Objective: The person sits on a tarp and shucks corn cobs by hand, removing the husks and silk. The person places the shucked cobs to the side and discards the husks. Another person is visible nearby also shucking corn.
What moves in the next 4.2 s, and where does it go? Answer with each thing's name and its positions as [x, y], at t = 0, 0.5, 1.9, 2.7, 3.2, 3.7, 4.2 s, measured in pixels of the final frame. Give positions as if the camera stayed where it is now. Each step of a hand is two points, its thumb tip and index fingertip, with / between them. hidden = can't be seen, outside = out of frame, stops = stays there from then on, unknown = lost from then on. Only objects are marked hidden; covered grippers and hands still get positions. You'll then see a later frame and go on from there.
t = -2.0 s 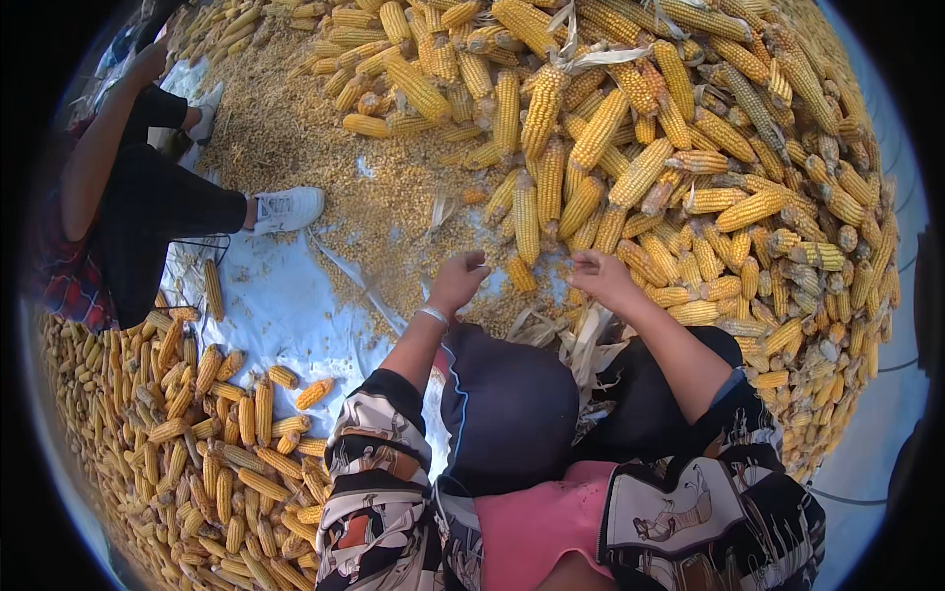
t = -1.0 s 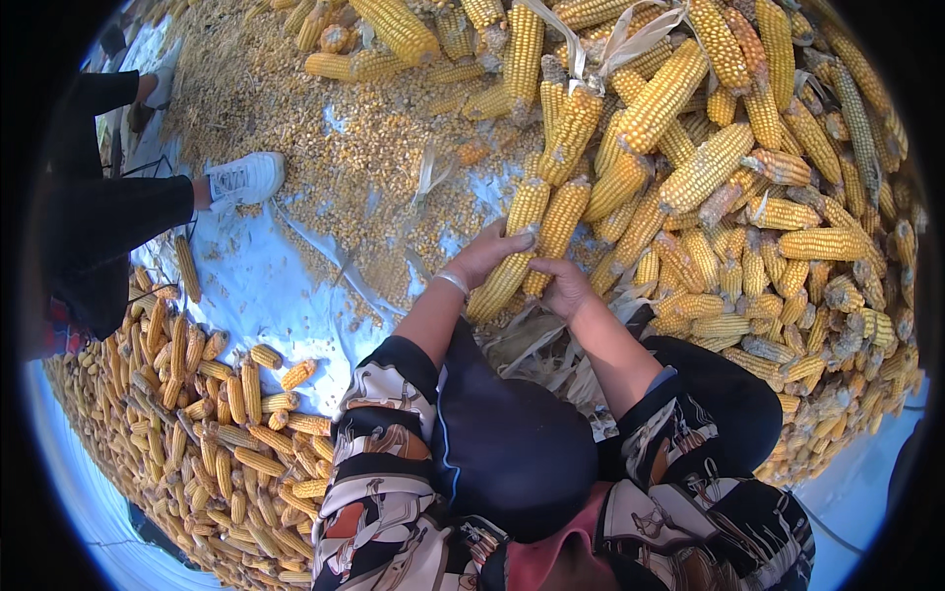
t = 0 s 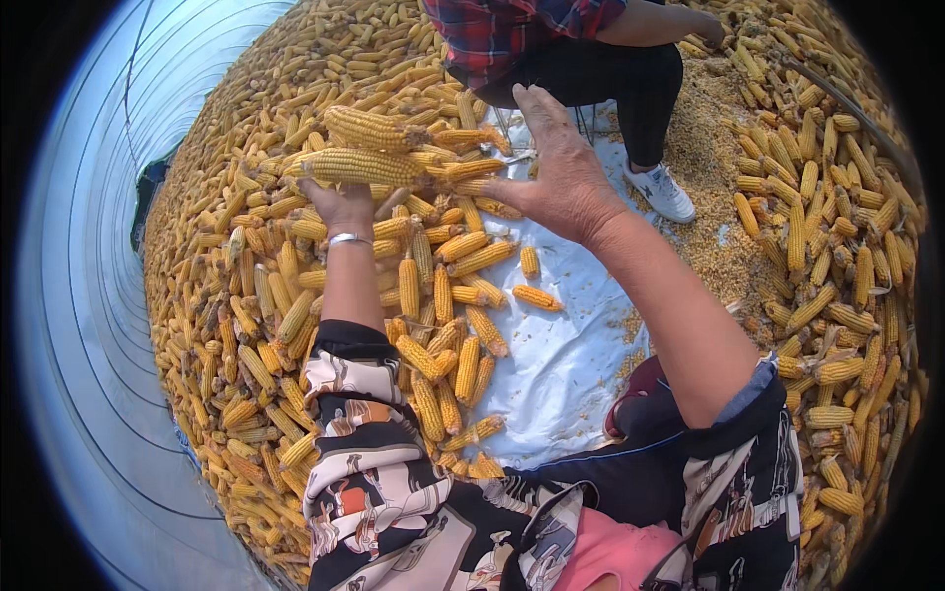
corn cob with husk leaves: [837, 369] [837, 369] [770, 368] [747, 469] [732, 501] [719, 512] [751, 487]
thick pale yellow corn cob: hidden [780, 365] [789, 410] [758, 535] [737, 549] [743, 549] [765, 525]
left hand: [307, 176]/[337, 163] [657, 369]/[658, 368] [761, 397]/[755, 393] [794, 451]/[783, 441] [762, 475]/[750, 470] [794, 451]/[785, 460] [823, 419]/[816, 433]
right hand: [507, 198]/[537, 117] [738, 436]/[743, 432] [768, 428]/[764, 401] [729, 549]/[747, 509] [713, 560]/[726, 521] [726, 557]/[732, 517] [739, 533]/[749, 504]

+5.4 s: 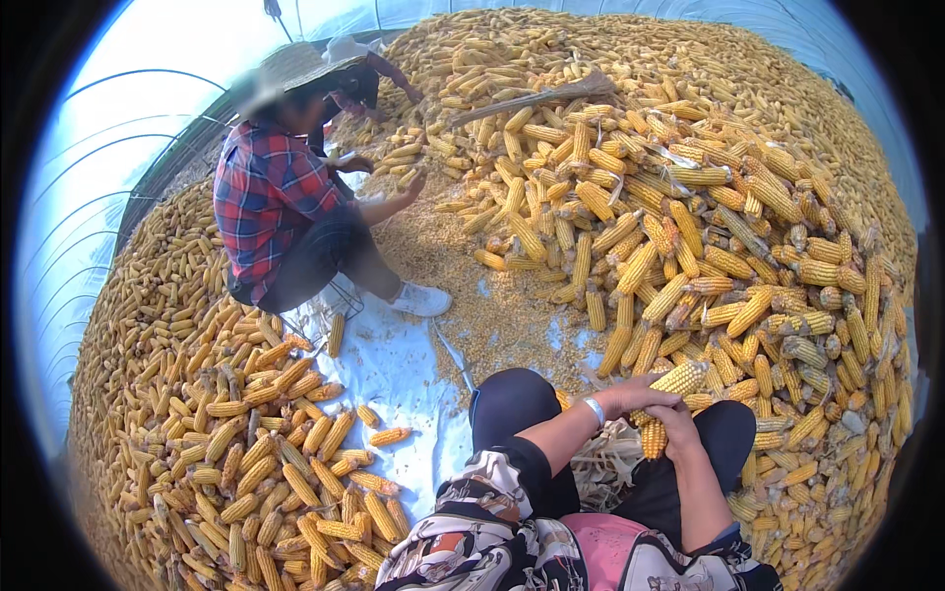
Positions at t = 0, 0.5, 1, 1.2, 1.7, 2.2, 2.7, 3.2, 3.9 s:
corn cob with husk leaves: [653, 436] [617, 370] [264, 395] hidden hidden hidden hidden hidden hidden
thick pale yellow corn cob: [672, 387] [580, 347] [229, 409] [115, 442] hidden hidden hidden hidden hidden
yellow corn cob: [528, 237] [528, 237] [528, 237] [528, 237] [528, 237] [527, 235] [583, 263] [575, 312] [552, 316]
long yellow corn cob: [636, 267] [636, 267] [636, 267] [636, 267] [636, 267] [640, 271] [593, 310] [612, 334] [572, 306]
left hand: [675, 391]/[668, 375] [570, 350]/[609, 330] [204, 431]/[234, 392] [139, 461]/[149, 448] [515, 372]/[516, 376] [534, 244]/[534, 254] [587, 282]/[589, 290] [573, 330]/[579, 335] [554, 333]/[565, 341]
right hand: [650, 407]/[652, 385] [644, 392]/[653, 385] [642, 382]/[647, 379] [612, 439]/[614, 418] [597, 441]/[601, 425] [626, 279]/[644, 302] [580, 335]/[590, 320] [603, 358]/[598, 357] [573, 332]/[578, 329]

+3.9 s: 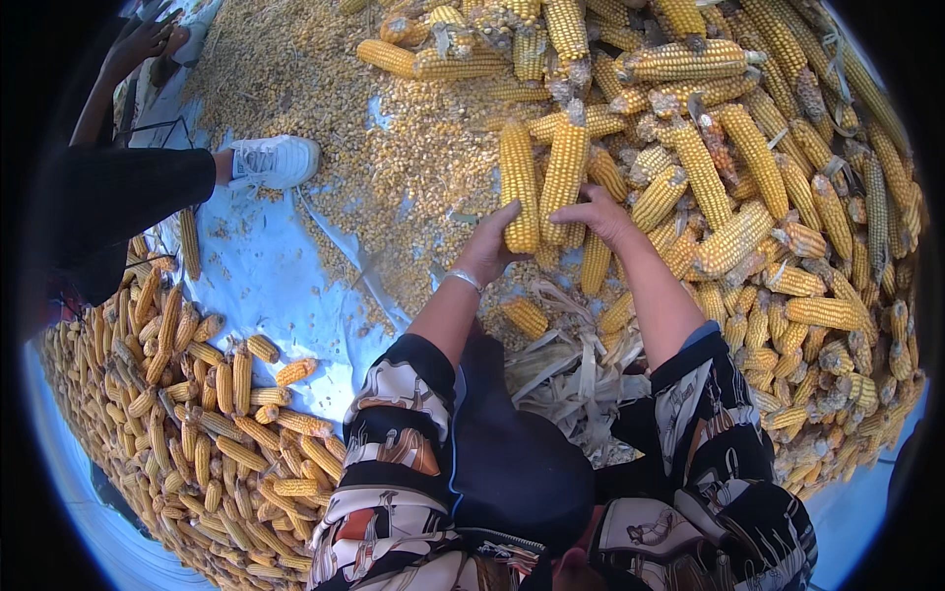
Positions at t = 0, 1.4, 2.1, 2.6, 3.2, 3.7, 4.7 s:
gray-tipped corn cob: hidden hidden [456, 35] [479, 141] [488, 216] hidden hidden
gray-tipped corn cob: hidden hidden [568, 24] [523, 123] [489, 185] hidden hidden
plump yellow corn cob: hidden hidden hidden hidden [516, 79] [499, 142] [497, 191]
slender yellow corn cob: hidden hidden hidden hidden hidden [537, 119] [542, 185]
left hand: [519, 203]/[535, 209] [288, 402]/[302, 390] [470, 71]/[452, 60] [491, 180]/[474, 159] [433, 85]/[395, 71] [502, 164]/[481, 121] [500, 199]/[493, 170]
right hand: [556, 215]/[561, 192] [470, 326]/[474, 275] [546, 61]/[592, 39] [543, 147]/[549, 110] [528, 121]/[550, 77] [531, 205]/[552, 169] [525, 180]/[557, 163]

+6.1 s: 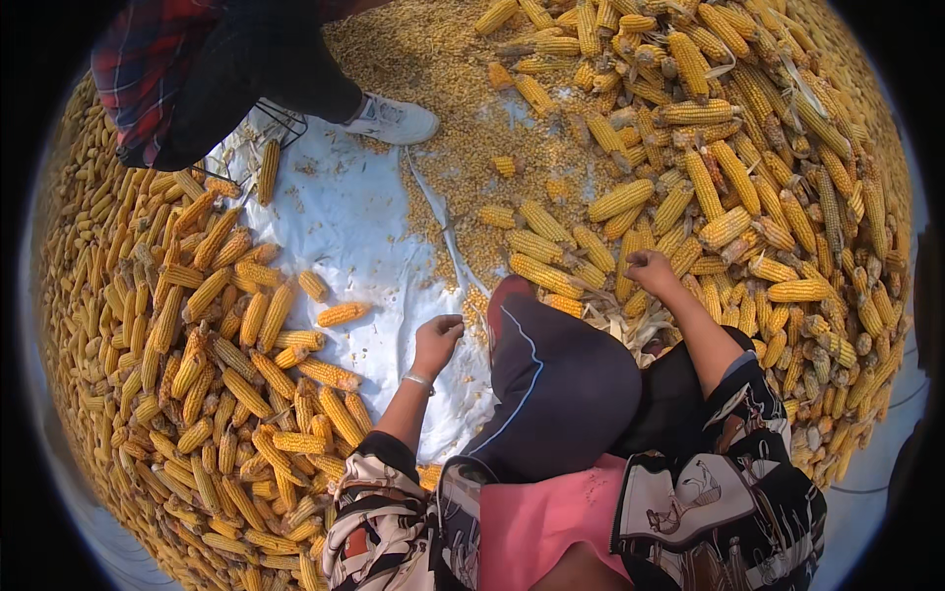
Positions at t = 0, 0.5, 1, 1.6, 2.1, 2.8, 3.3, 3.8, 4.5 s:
short broken corn cob: [505, 167] [505, 167] [496, 174] [498, 189] [547, 171] [119, 286] hidden hidden hidden
pair of yellow corn cobs: [539, 235] [533, 233] [531, 236] [538, 235] [578, 165] [92, 338] hidden hidden hidden
left hand: [455, 326]/[454, 316] [491, 223]/[499, 209] [493, 207]/[498, 192] [501, 203]/[497, 204] [552, 181]/[557, 191] [120, 421]/[119, 358] [346, 399]/[353, 396] [326, 309]/[324, 279] [584, 305]/[575, 288]
right hand: [618, 271]/[626, 256] [539, 275]/[553, 218] [543, 265]/[556, 224] [545, 262]/[547, 232] [578, 188]/[572, 173] [150, 421]/[105, 284] [727, 283]/[731, 262] [743, 330]/[742, 315] [729, 299]/[728, 284]

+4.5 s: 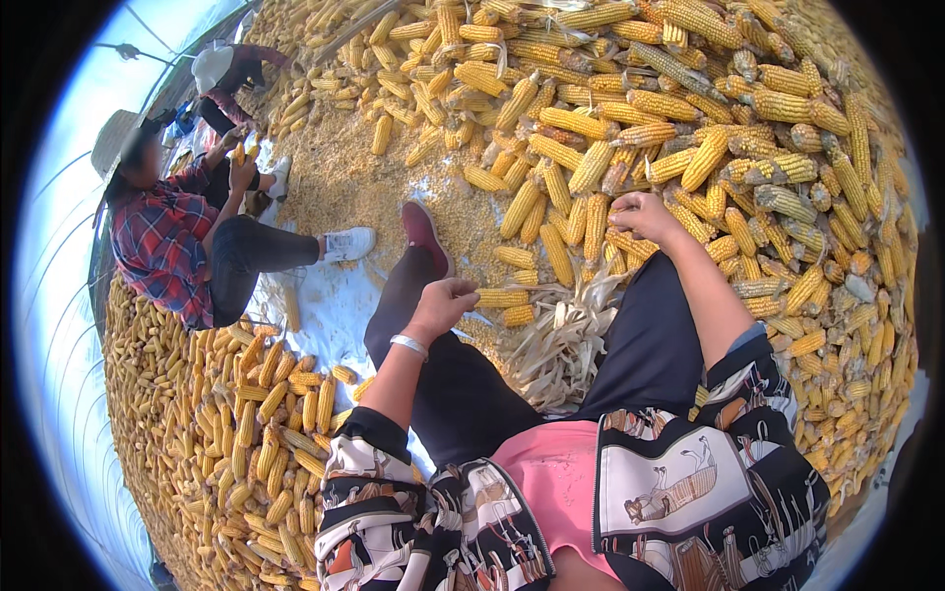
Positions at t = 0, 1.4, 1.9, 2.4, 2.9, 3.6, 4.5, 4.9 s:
large pale yellow corn cob: [591, 167] [593, 154] [591, 151] [613, 142] [604, 144] [555, 293] hidden hidden
slender golden corn cob: hidden [555, 151] [555, 151] [555, 151] [575, 158] [571, 328] hidden hidden
bunch of yellow corn cobs: hidden [524, 93] [500, 105] [531, 146] [522, 172] [554, 349] hidden hidden
pair of yellow corn cobs: hidden hidden hidden hidden hidden hidden [478, 293] [506, 300]
left hand: [475, 297]/[473, 290] [527, 104]/[512, 89] [523, 124]/[503, 113] [542, 137]/[523, 132] [513, 152]/[527, 158] [531, 314]/[558, 307] [450, 319]/[455, 312] [494, 306]/[490, 294]
right hand: [610, 220]/[615, 209] [577, 155]/[574, 171] [575, 148]/[566, 159] [598, 144]/[589, 151] [595, 147]/[584, 152] [545, 287]/[544, 301] [569, 224]/[574, 218] [525, 278]/[519, 262]

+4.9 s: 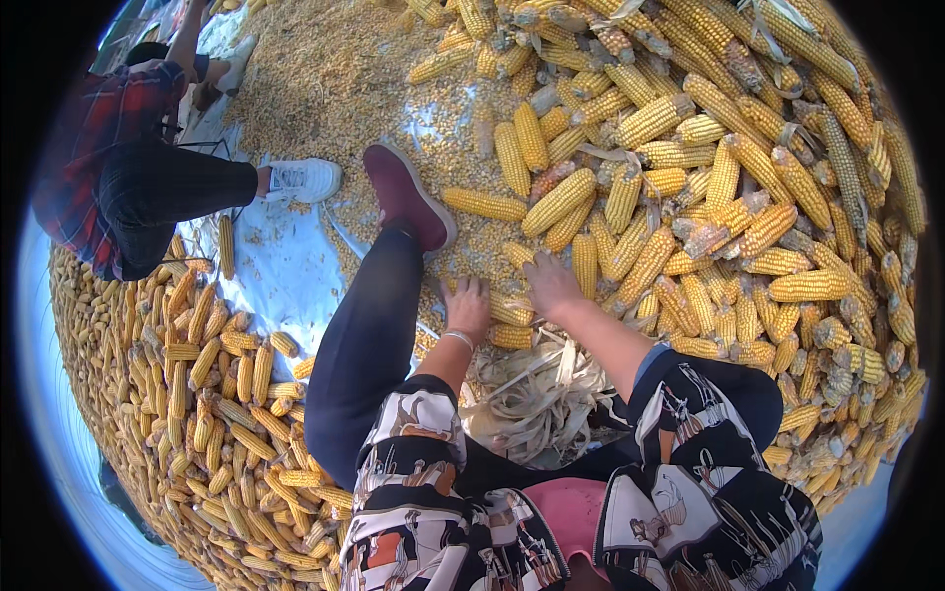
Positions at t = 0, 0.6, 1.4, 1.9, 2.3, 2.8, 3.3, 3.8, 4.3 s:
pair of yellow corn cobs: [502, 309] [497, 227] [520, 308] [142, 524] hidden hidden hidden hidden hidden
pair of golden corn cobs: [523, 260] [553, 214] [562, 300] [118, 423] hidden hidden hidden hidden hidden
thick golden corn cob: [585, 266] [585, 266] [585, 266] [585, 266] [585, 266] [584, 265] [571, 234] [555, 189] [567, 263]
golden corn cob: hidden hidden hidden hidden [569, 218] [569, 218] [569, 218] [563, 211] [591, 239]
yellow corn cob: [511, 158] [511, 158] [511, 158] [511, 158] [511, 158] [511, 158] [511, 158] [534, 145] [543, 226]
left hand: [483, 305]/[481, 287] [464, 244]/[468, 224] [526, 312]/[539, 313] [183, 533]/[166, 493] [300, 434]/[304, 418] [502, 218]/[484, 209] [498, 134]/[479, 133] [556, 158]/[544, 166] [560, 228]/[562, 236]
right hand: [535, 291]/[532, 265] [578, 229]/[553, 202] [559, 300]/[558, 284] [166, 571]/[124, 480] [461, 363]/[465, 335] [570, 289]/[590, 283] [565, 241]/[571, 234] [569, 191]/[580, 176] [582, 253]/[581, 221]

